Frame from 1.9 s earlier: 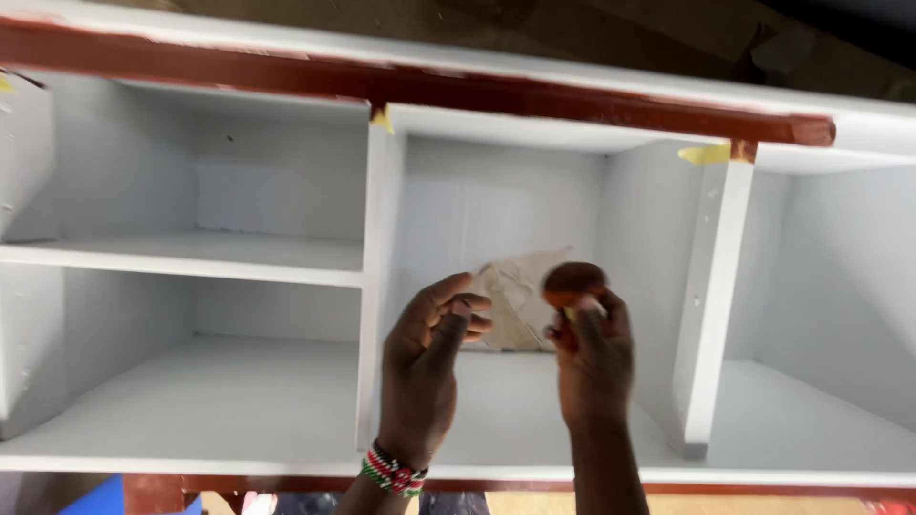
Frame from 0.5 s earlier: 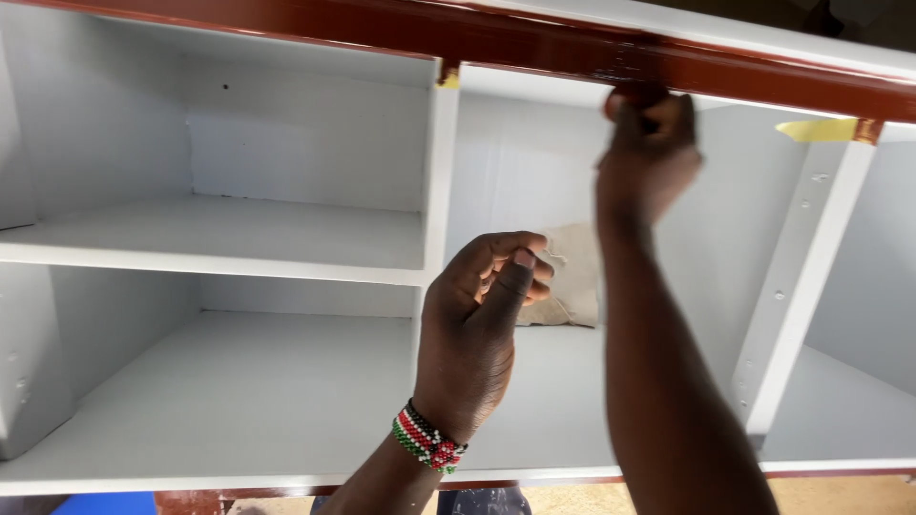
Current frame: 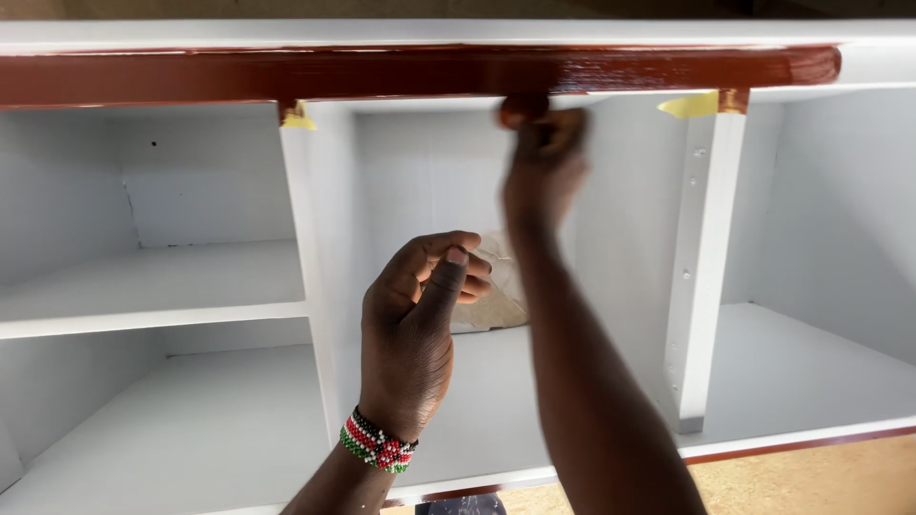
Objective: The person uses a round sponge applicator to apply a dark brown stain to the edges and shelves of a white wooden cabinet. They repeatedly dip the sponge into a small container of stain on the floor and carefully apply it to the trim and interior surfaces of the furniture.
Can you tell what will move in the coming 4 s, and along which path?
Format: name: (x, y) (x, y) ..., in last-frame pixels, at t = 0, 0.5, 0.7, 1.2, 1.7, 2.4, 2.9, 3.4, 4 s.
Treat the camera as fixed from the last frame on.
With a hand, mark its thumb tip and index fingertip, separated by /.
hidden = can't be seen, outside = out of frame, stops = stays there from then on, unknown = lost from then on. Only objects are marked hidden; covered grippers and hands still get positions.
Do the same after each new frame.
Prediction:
round stain-soaked sponge applicator: (524, 110) (686, 111) (694, 106) (636, 122) (661, 115) (494, 133) (535, 241) (364, 472) outside
left hand: (456, 252)/(481, 247) (607, 253)/(618, 252) (618, 249)/(627, 247) (505, 240)/(514, 233) (534, 246)/(541, 236) (543, 258)/(549, 247) (459, 311)/(478, 294) outside outside
right hand: (532, 122)/(546, 130) (689, 130)/(706, 100) (692, 129)/(686, 105) (640, 151)/(640, 122) (654, 143)/(678, 120) (520, 161)/(497, 128) (552, 248)/(556, 245) (395, 494)/(388, 451) outside

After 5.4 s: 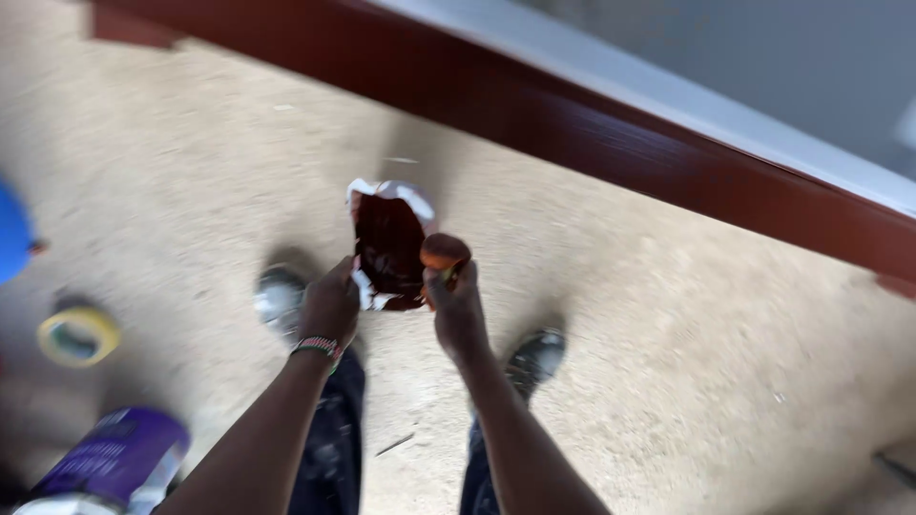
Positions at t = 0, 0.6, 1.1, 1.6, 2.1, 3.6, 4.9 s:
round stain-soaked sponge applicator: (444, 255) (709, 362) (709, 401) (702, 353) (675, 310) (687, 348) (693, 387)
cut white plastic container of brown stain: (389, 245) (669, 321) (691, 325) stops
left hand: (362, 274)/(361, 257) (634, 322)/(629, 304) (666, 324)/(661, 312) (727, 389)/(683, 359) (750, 386)/(697, 356) (709, 379)/(675, 364) (699, 382)/(680, 375)
right hand: (429, 265)/(441, 270) (700, 368)/(694, 373) (702, 406)/(707, 407) (709, 362)/(706, 348) (671, 318)/(685, 310) (697, 356)/(691, 342) (705, 379)/(695, 377)

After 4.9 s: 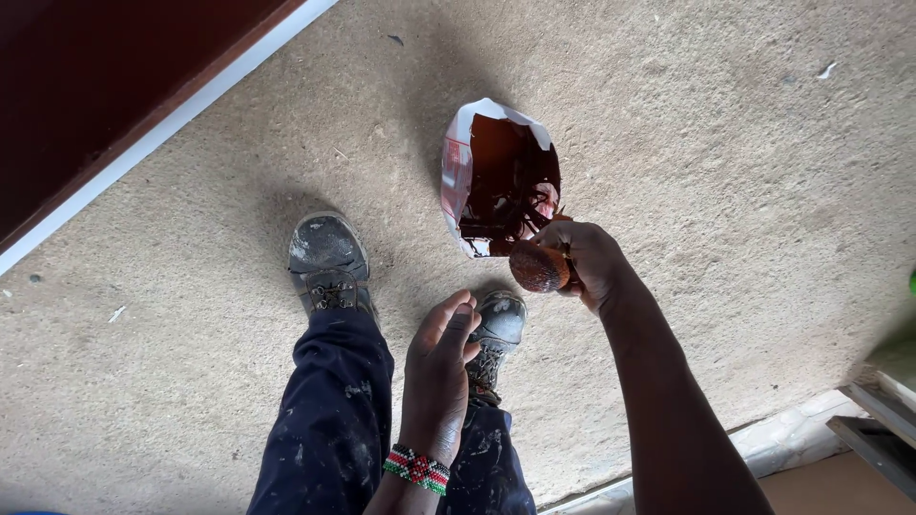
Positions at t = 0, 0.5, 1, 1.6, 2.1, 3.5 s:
round stain-soaked sponge applicator: (540, 266) (500, 256) (547, 272) (505, 258) (511, 258) (506, 280)
right hand: (547, 244)/(538, 249) (505, 270)/(503, 244) (559, 264)/(572, 265) (516, 276)/(512, 243) (516, 284)/(520, 241) (516, 283)/(516, 268)

